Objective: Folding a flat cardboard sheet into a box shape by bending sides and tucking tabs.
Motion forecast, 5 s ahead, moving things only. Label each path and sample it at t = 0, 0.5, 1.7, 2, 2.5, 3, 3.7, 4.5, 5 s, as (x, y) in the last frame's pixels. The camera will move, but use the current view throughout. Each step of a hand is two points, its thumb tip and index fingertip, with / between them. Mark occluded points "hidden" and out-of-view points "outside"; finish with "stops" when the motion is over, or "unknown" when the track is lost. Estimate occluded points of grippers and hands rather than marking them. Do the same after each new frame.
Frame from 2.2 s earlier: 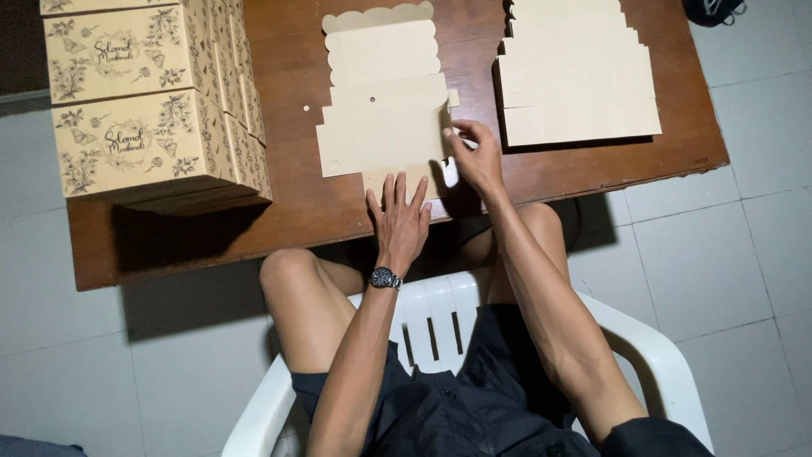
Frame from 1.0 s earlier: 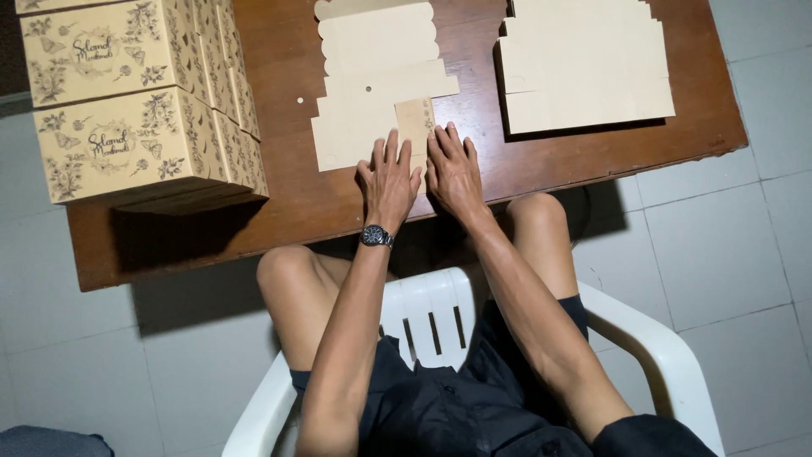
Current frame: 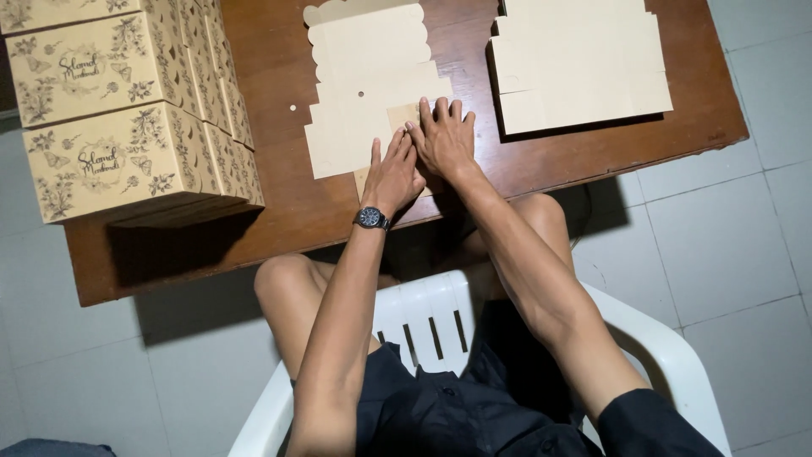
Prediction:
left hand: (416, 176)/(418, 144) (416, 177)/(419, 137) (345, 181)/(309, 160) (332, 177)/(289, 157) (345, 179)/(299, 159) (330, 160)/(285, 155) (386, 175)/(364, 144) (373, 190)/(367, 153) (331, 155)/(342, 124)
right hand: (406, 123)/(421, 102) (419, 156)/(425, 133) (411, 176)/(411, 146) (410, 176)/(410, 146) (410, 176)/(410, 146) (409, 176)/(410, 147) (410, 175)/(411, 148) (341, 151)/(341, 129) (357, 156)/(342, 129)

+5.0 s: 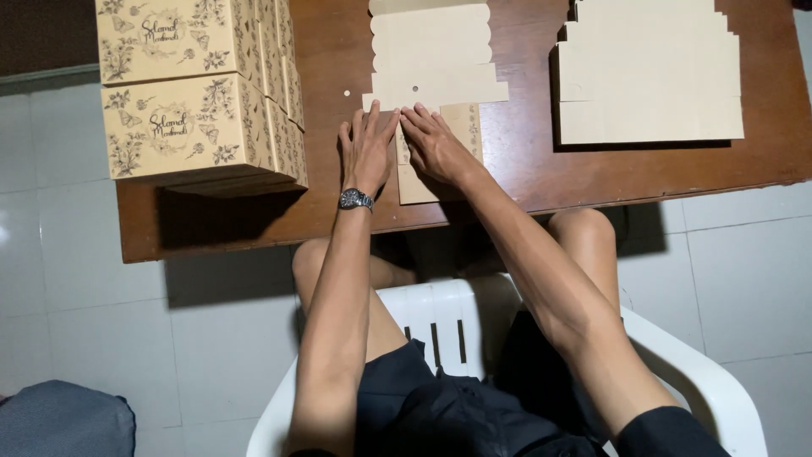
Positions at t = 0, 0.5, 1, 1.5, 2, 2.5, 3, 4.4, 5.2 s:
scalloped cardboard box blank: (435, 98) (436, 97) (436, 96) (422, 97) (426, 98) (434, 125) (434, 136) stops
left hand: (382, 143)/(398, 113) (384, 169)/(399, 141) (392, 187)/(397, 165) (410, 176)/(396, 151) (410, 171)/(392, 148) (401, 172)/(397, 155) (423, 167)/(430, 154) (454, 192)/(464, 119) (467, 194)/(456, 138)
right hand: (409, 147)/(397, 118) (410, 146)/(399, 118) (411, 148)/(399, 119) (480, 115)/(494, 107) (472, 153)/(484, 144) (484, 175)/(487, 163) (495, 139)/(514, 133) (467, 159)/(461, 139) (462, 132)/(473, 112)

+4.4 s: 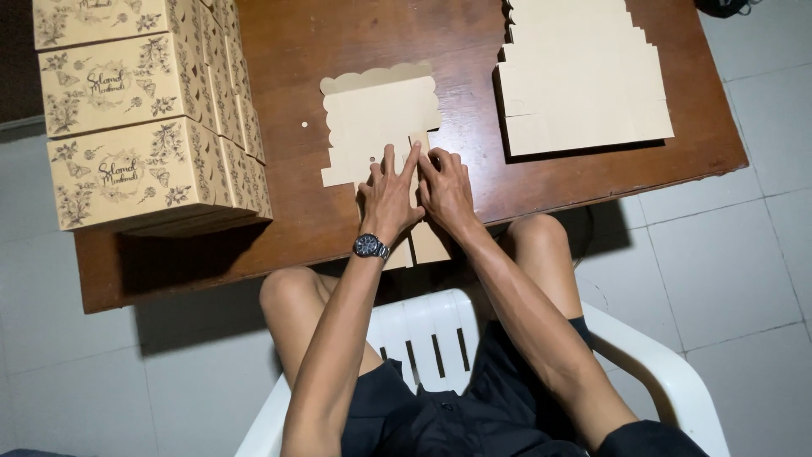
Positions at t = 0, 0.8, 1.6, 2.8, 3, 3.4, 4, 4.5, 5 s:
left hand: (417, 211)/(417, 141) (429, 212)/(413, 159) (428, 213)/(412, 160) (345, 188)/(306, 166) (353, 186)/(336, 159) (396, 184)/(374, 159) (404, 185)/(373, 156) (406, 185)/(377, 152) (409, 190)/(381, 149)
right hand: (425, 178)/(418, 159) (418, 153)/(428, 134) (427, 181)/(431, 159) (414, 186)/(417, 160) (414, 186)/(416, 160) (414, 186)/(416, 159) (413, 187)/(417, 159) (415, 187)/(417, 160) (418, 176)/(420, 161)

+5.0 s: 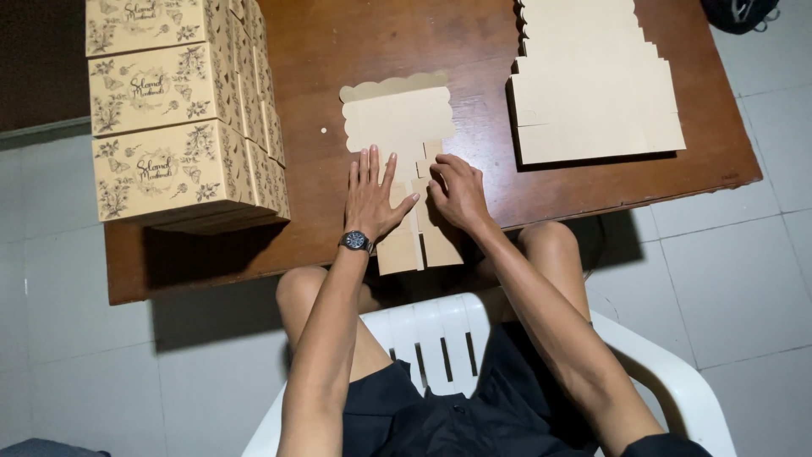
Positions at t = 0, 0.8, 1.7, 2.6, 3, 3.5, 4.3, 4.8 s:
scalloped cardboard box blank: (405, 173) (412, 198) (417, 206) stops
left hand: (421, 195)/(395, 155) (407, 182)/(391, 167) (427, 175)/(419, 137) (438, 136)/(423, 128) (434, 140)/(422, 127) (441, 143)/(423, 129) (437, 130)/(418, 126) (450, 120)/(466, 103)
right hand: (430, 182)/(432, 168) (445, 136)/(461, 127) (460, 137)/(462, 124) (437, 176)/(432, 159) (456, 181)/(445, 167) (450, 186)/(443, 171) (446, 182)/(443, 160) (444, 182)/(447, 171)

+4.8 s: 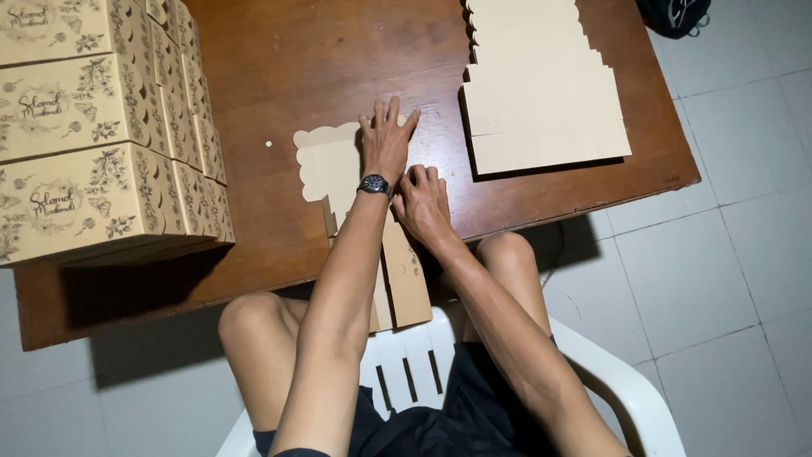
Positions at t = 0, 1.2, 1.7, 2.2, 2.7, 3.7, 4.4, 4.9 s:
left hand: (401, 132)/(417, 114) (399, 131)/(382, 131) (406, 138)/(392, 128) (315, 166)/(297, 146) (313, 212)/(287, 181) (293, 166)/(284, 154) (335, 192)/(303, 162) (368, 175)/(327, 159)
right hand: (398, 197)/(401, 185) (401, 196)/(397, 172) (400, 197)/(397, 174) (400, 196)/(399, 172) (399, 197)/(395, 166) stops

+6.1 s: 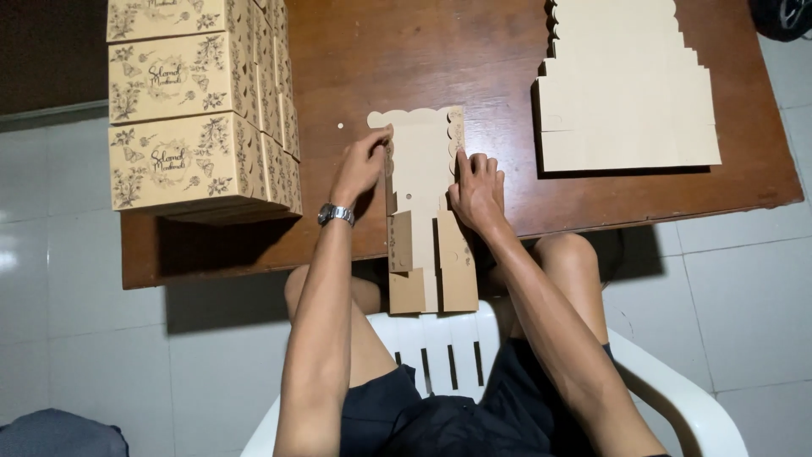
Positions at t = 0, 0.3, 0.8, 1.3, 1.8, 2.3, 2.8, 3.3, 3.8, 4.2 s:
left hand: (384, 154)/(397, 133) (386, 164)/(390, 154) (387, 170)/(389, 154) (387, 175)/(382, 145) (383, 148)/(369, 102) (407, 152)/(398, 119) (411, 143)/(398, 116) (400, 137)/(379, 98) (420, 248)/(387, 230) (374, 238)/(369, 223)
right hand: (458, 188)/(460, 154) (458, 187)/(460, 153) (457, 188)/(459, 155) (457, 188)/(459, 156) (458, 188)/(459, 155) (458, 187)/(461, 153) (458, 186)/(461, 153) (478, 173)/(472, 145) (445, 190)/(474, 180) (476, 176)/(475, 165)

